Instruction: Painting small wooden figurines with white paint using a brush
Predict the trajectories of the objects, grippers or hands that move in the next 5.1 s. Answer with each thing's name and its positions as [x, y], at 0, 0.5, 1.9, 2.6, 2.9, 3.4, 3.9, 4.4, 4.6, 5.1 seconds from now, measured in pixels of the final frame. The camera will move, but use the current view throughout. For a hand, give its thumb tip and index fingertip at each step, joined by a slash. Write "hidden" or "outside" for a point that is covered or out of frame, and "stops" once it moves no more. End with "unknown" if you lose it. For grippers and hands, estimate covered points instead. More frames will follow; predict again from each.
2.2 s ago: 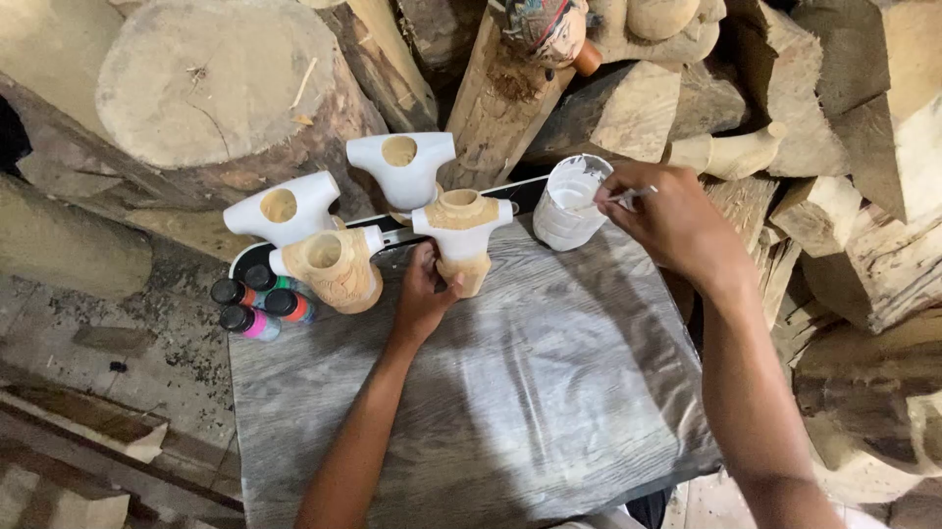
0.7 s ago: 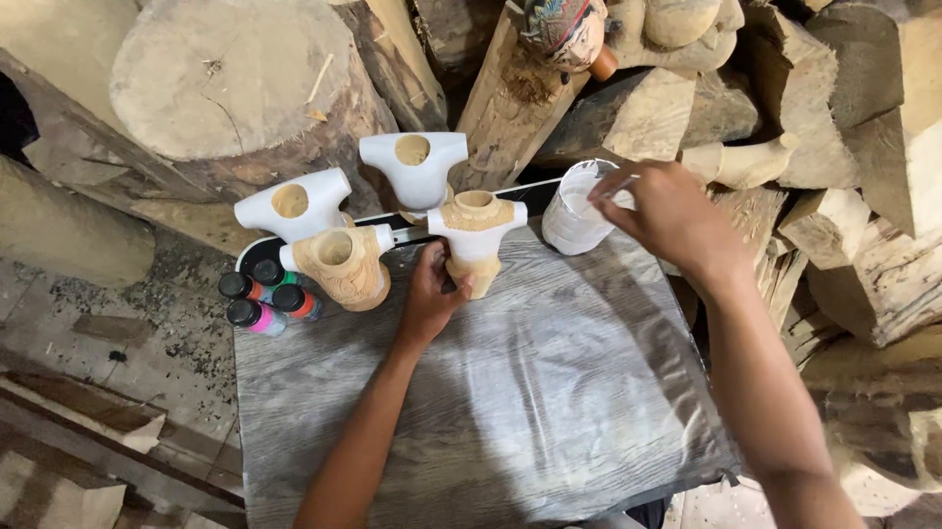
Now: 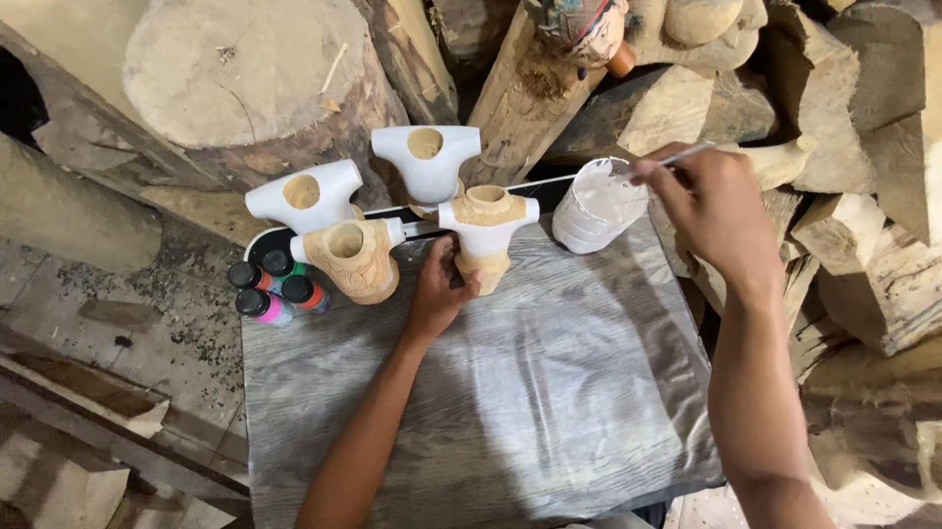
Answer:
thin paintbrush: [665, 162] [596, 262] [522, 298] [531, 296] [558, 281] [517, 297] [554, 278] [557, 273] [560, 272] [550, 284]
right hand: [637, 179]/[630, 182] [572, 259]/[584, 256] [510, 295]/[508, 297] [518, 290]/[515, 293] [546, 275]/[545, 275] [505, 296]/[503, 293] [543, 273]/[543, 273] [548, 268]/[549, 269] [550, 265]/[552, 267] [536, 275]/[535, 277]

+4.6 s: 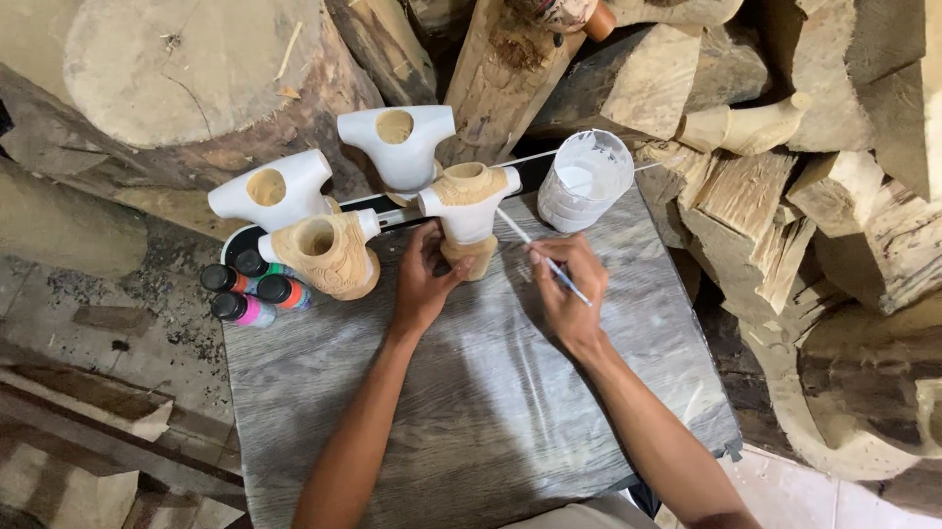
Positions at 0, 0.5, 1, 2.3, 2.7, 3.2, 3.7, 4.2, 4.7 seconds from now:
thin paintbrush: [543, 257] [533, 270] [506, 284] [511, 265] [551, 239] [517, 270] [537, 256] [544, 239] [543, 244]
right hand: [532, 250]/[534, 253] [518, 263]/[517, 264] [491, 283]/[490, 279] [496, 263]/[491, 259] [543, 232]/[537, 233] [505, 271]/[497, 266] [521, 249]/[515, 245] [538, 234]/[532, 234] [533, 241]/[526, 239]

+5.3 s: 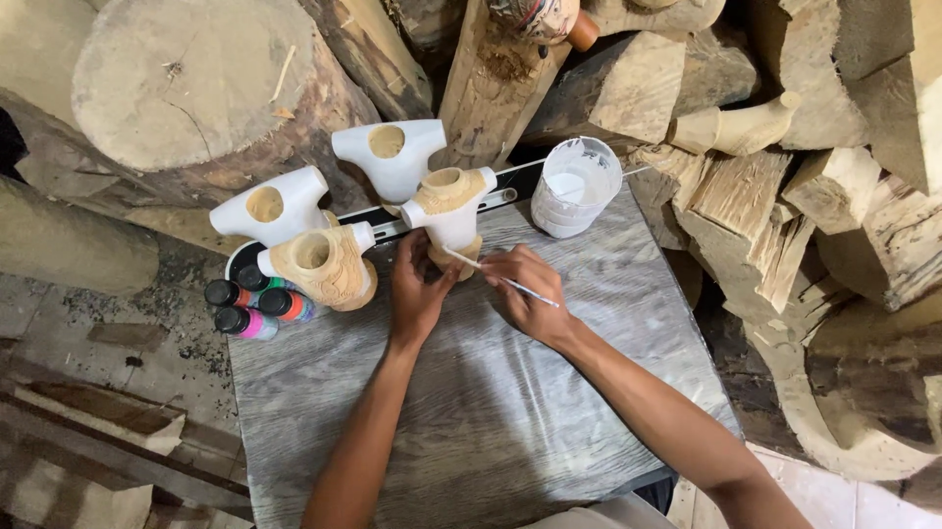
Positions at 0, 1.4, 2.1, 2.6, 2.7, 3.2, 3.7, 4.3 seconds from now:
thin paintbrush: [502, 278] [524, 258] [531, 248] [504, 280] [524, 268] [499, 290] stops
right hand: [485, 276]/[480, 272] [512, 252]/[508, 255] [519, 242]/[514, 244] [491, 283]/[481, 276] [509, 266]/[505, 263] [486, 294]/[479, 287] [491, 283]/[490, 279] [487, 281]/[484, 279]

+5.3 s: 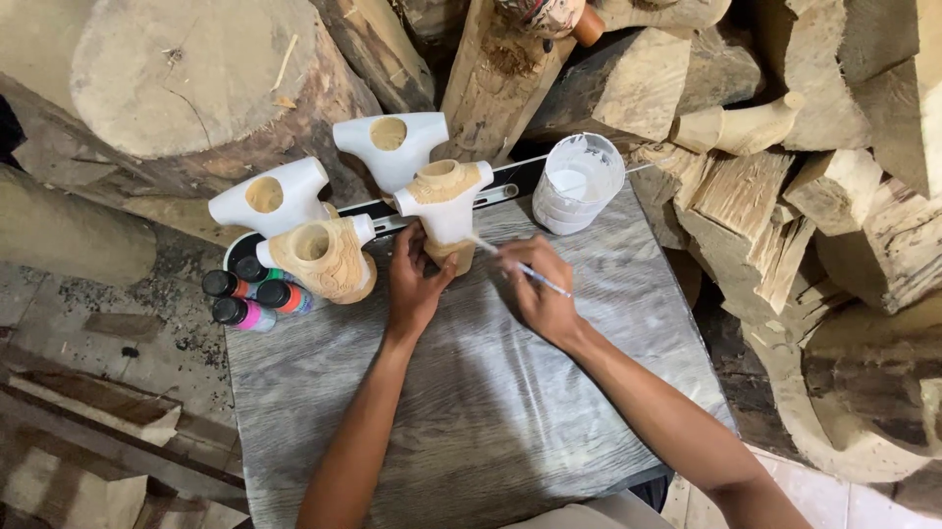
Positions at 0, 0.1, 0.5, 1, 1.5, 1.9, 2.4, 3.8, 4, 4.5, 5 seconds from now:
thin paintbrush: [521, 266] [507, 275] [517, 270] [524, 263] [503, 277] [522, 264] [528, 251] [512, 273] [523, 263] [521, 264] [510, 274]
right hand: [504, 262]/[499, 263] [492, 271]/[490, 273] [499, 263]/[497, 266] [511, 258]/[505, 256] [490, 279]/[483, 275] [505, 258]/[503, 261] [515, 247]/[512, 250] [499, 272]/[494, 270] [512, 259]/[505, 260] [512, 261]/[507, 258] [499, 272]/[494, 269]

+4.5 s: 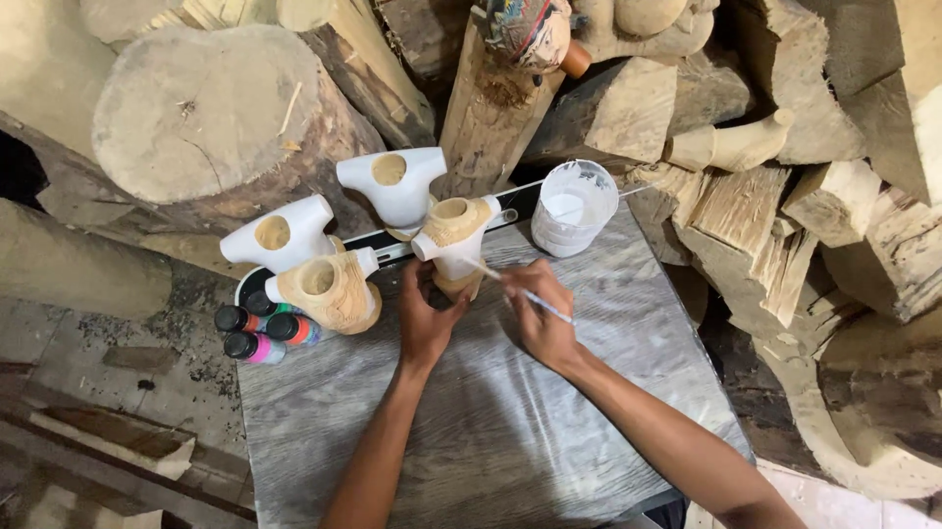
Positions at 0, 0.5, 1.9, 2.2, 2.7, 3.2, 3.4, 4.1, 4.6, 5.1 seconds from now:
thin paintbrush: [518, 289] [507, 299] [540, 266] [511, 304] [523, 281] [528, 272] [509, 299] [501, 303] [513, 299] [519, 293]
right hand: [509, 287]/[504, 284] [496, 298]/[492, 296] [529, 258]/[526, 261] [496, 299]/[492, 301] [511, 273]/[510, 278] [517, 264]/[514, 267] [493, 291]/[488, 291] [486, 301]/[484, 301] [497, 296]/[494, 296] [505, 288]/[503, 289]

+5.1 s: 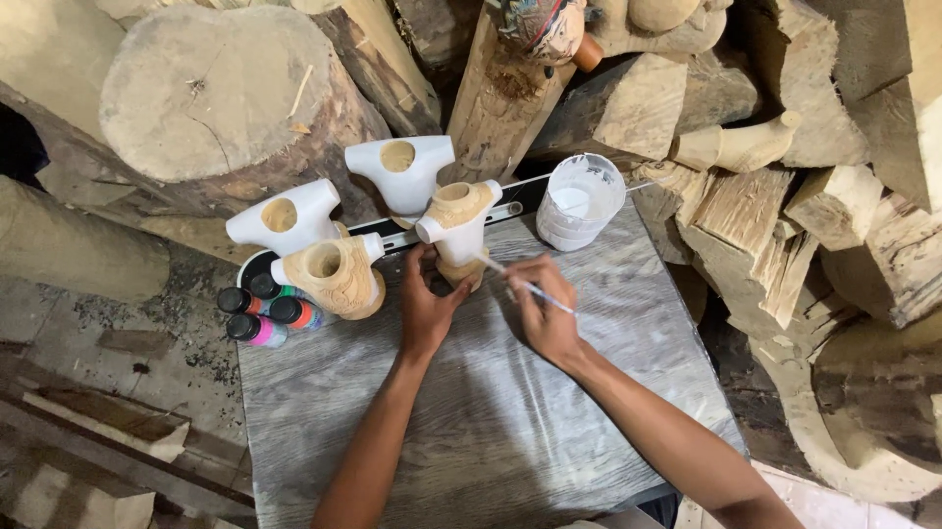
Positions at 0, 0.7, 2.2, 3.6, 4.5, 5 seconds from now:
partly white-painted wooden torso figurine: [459, 235] [458, 233] [469, 247] [475, 256] [478, 260] [485, 261]
thin paintbrush: [525, 284] [527, 285] [579, 276] [573, 172] [617, 186] [630, 246]
left hand: [478, 279]/[435, 242] [481, 274]/[437, 241] [496, 293]/[436, 228] [500, 297]/[447, 270] [496, 308]/[452, 276] [503, 311]/[459, 280]
right hand: [512, 278]/[509, 279] [512, 277]/[510, 280] [569, 271]/[570, 270] [570, 194]/[565, 205] [598, 206]/[597, 204] [598, 231]/[596, 235]

